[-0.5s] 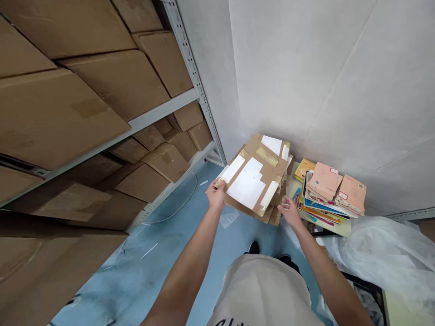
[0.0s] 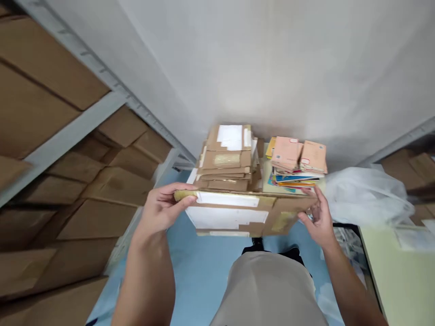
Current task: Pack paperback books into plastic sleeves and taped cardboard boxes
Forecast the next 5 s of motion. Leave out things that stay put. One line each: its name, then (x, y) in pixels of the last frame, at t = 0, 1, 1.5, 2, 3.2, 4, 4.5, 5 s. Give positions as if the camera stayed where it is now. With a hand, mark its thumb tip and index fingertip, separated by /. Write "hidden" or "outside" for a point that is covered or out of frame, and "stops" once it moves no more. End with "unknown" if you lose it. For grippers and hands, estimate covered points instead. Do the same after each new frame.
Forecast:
small cardboard box with white labels: (243, 211) outside outside outside outside outside outside outside
left hand: (197, 195)/(194, 189) outside outside outside (427, 264)/outside (427, 292)/outside (424, 300)/outside outside
right hand: (300, 212)/(313, 187) outside outside outside outside outside outside outside

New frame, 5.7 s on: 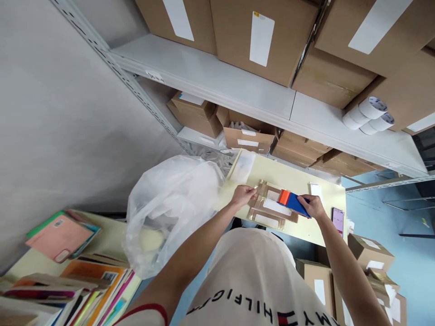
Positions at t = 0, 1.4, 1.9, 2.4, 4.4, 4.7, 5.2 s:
small cardboard box with white labels: (273, 206) (276, 201) (275, 197) (275, 198) (284, 182) (279, 181) (280, 183)
orange and blue tape dispenser: (294, 203) (307, 204) (304, 207) (309, 207) (312, 221) stops
left hand: (256, 189)/(256, 194) (265, 210)/(271, 185) (292, 219)/(296, 197) (293, 219)/(294, 207) (266, 191)/(265, 181) (272, 194)/(266, 179) (263, 192)/(257, 181)
right hand: (298, 196)/(297, 201) (306, 206)/(308, 202) (306, 207)/(304, 205) (304, 207)/(305, 208) (303, 203)/(297, 197) (284, 204)/(297, 194) (285, 201)/(282, 198)

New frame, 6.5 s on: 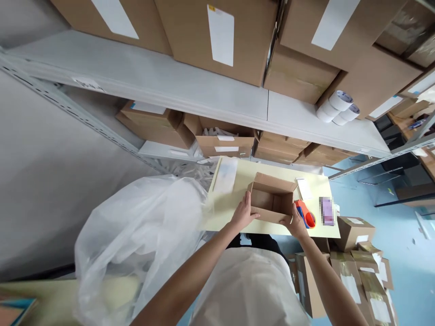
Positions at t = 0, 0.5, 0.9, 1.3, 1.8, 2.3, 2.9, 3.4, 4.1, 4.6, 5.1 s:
small cardboard box with white labels: (272, 200) (273, 195) (280, 193) (278, 195) (275, 196) (269, 198) (268, 196) (270, 196) (269, 192) (269, 189) (266, 200)
white plastic-wrapped item: (226, 175) (226, 175) (226, 175) (227, 174) (230, 177) (262, 173) (270, 194) (267, 196) hidden hidden hidden
left hand: (259, 215)/(251, 190) (260, 210)/(251, 189) (250, 209)/(242, 197) (227, 185)/(216, 180) (219, 186)/(221, 182) (242, 177)/(248, 172) (259, 191)/(265, 187) (228, 194)/(229, 192) (248, 197)/(247, 191) (252, 193)/(249, 187) (244, 197)/(245, 192)
right hand: (281, 220)/(292, 202) (282, 194)/(286, 180) (255, 216)/(246, 197) (252, 214)/(248, 202) (248, 215)/(243, 202) (281, 209)/(294, 192) (279, 213)/(288, 196) (305, 203)/(303, 196) (289, 201)/(287, 193) (283, 198)/(286, 187) (287, 199)/(290, 188)

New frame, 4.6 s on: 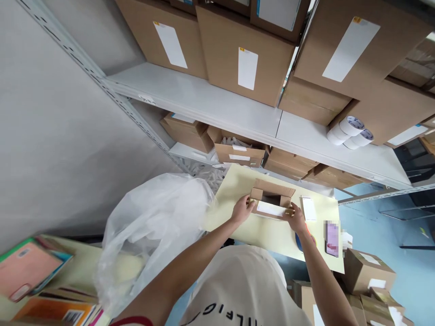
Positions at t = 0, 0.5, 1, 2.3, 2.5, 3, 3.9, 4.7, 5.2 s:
small cardboard box with white labels: (271, 202) (266, 213) (264, 217) (266, 215) (267, 216) (271, 217) (269, 219) (269, 217) (261, 210)
orange and blue tape dispenser: (304, 241) (304, 241) (304, 241) (303, 212) (286, 208) (284, 210) (281, 218) (283, 217) (293, 217)
left hand: (253, 204)/(252, 197) (245, 205)/(247, 201) (250, 214)/(251, 199) (265, 228)/(266, 209) (267, 233)/(267, 212) (270, 200)/(269, 204) (246, 208)/(247, 208) (257, 228)/(266, 200) (252, 222)/(260, 195)
right hand: (284, 214)/(289, 203) (287, 216)/(293, 205) (277, 227)/(278, 215) (309, 210)/(306, 219) (288, 199)/(292, 211) (288, 201)/(294, 211) (285, 212)/(291, 221) (286, 212)/(291, 219) (295, 213)/(300, 221)

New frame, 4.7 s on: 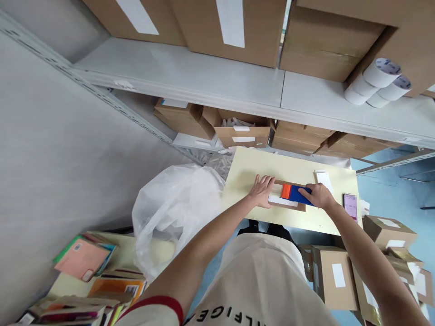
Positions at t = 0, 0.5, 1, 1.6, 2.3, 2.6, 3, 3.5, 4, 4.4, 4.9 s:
small cardboard box with white labels: (282, 195) (269, 190) (266, 191) (267, 189) (272, 188) (270, 196) (269, 187) (264, 187) stops
orange and blue tape dispenser: (297, 194) (306, 193) (312, 198) (320, 199) (320, 207) (320, 207) (320, 207) (321, 205) (314, 207) (309, 214) (305, 220)
left hand: (271, 206)/(277, 178) (266, 201)/(270, 174) (294, 207)/(295, 189) (281, 193)/(278, 179) (251, 187)/(253, 181) (256, 193)/(252, 182) (254, 188)/(250, 177) (269, 191)/(267, 177) (304, 188)/(302, 180) (321, 202)/(313, 200) (316, 195)/(309, 203)
right hand: (299, 188)/(305, 195) (309, 188)/(315, 195) (313, 195)/(319, 198) (320, 207)/(317, 205) (284, 202)/(294, 185) (290, 196)/(290, 190) (284, 200)/(287, 188) (315, 211)/(320, 204) (318, 213)/(316, 211) (315, 219)/(310, 218) (314, 223)/(305, 225)

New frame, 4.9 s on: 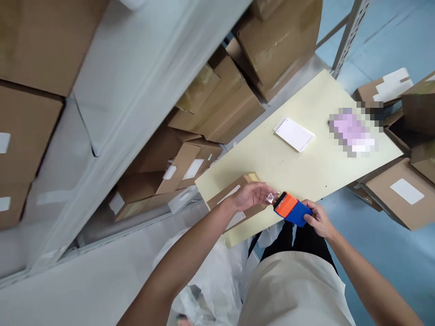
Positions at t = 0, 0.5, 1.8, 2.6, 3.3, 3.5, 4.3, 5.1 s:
small cardboard box with white labels: (236, 203) (236, 203) (234, 202) (237, 198) (237, 183) (235, 184) (227, 187) (225, 182)
orange and blue tape dispenser: (293, 210) (296, 208) (277, 222) (268, 187) (267, 173) (284, 210) (265, 170) (250, 162)
left hand: (273, 183)/(278, 193) (276, 174)/(269, 179) (255, 194)/(266, 178) (249, 185)/(247, 167) (245, 166)/(241, 150) (244, 166)/(238, 149) (237, 178)/(227, 162) (237, 186)/(218, 165)
right hand: (302, 211)/(299, 212) (303, 208)/(303, 218) (282, 214)/(278, 226) (270, 184)/(267, 187) (272, 184)/(268, 162) (290, 220)/(280, 197) (271, 179)/(263, 162) (249, 167)/(248, 155)

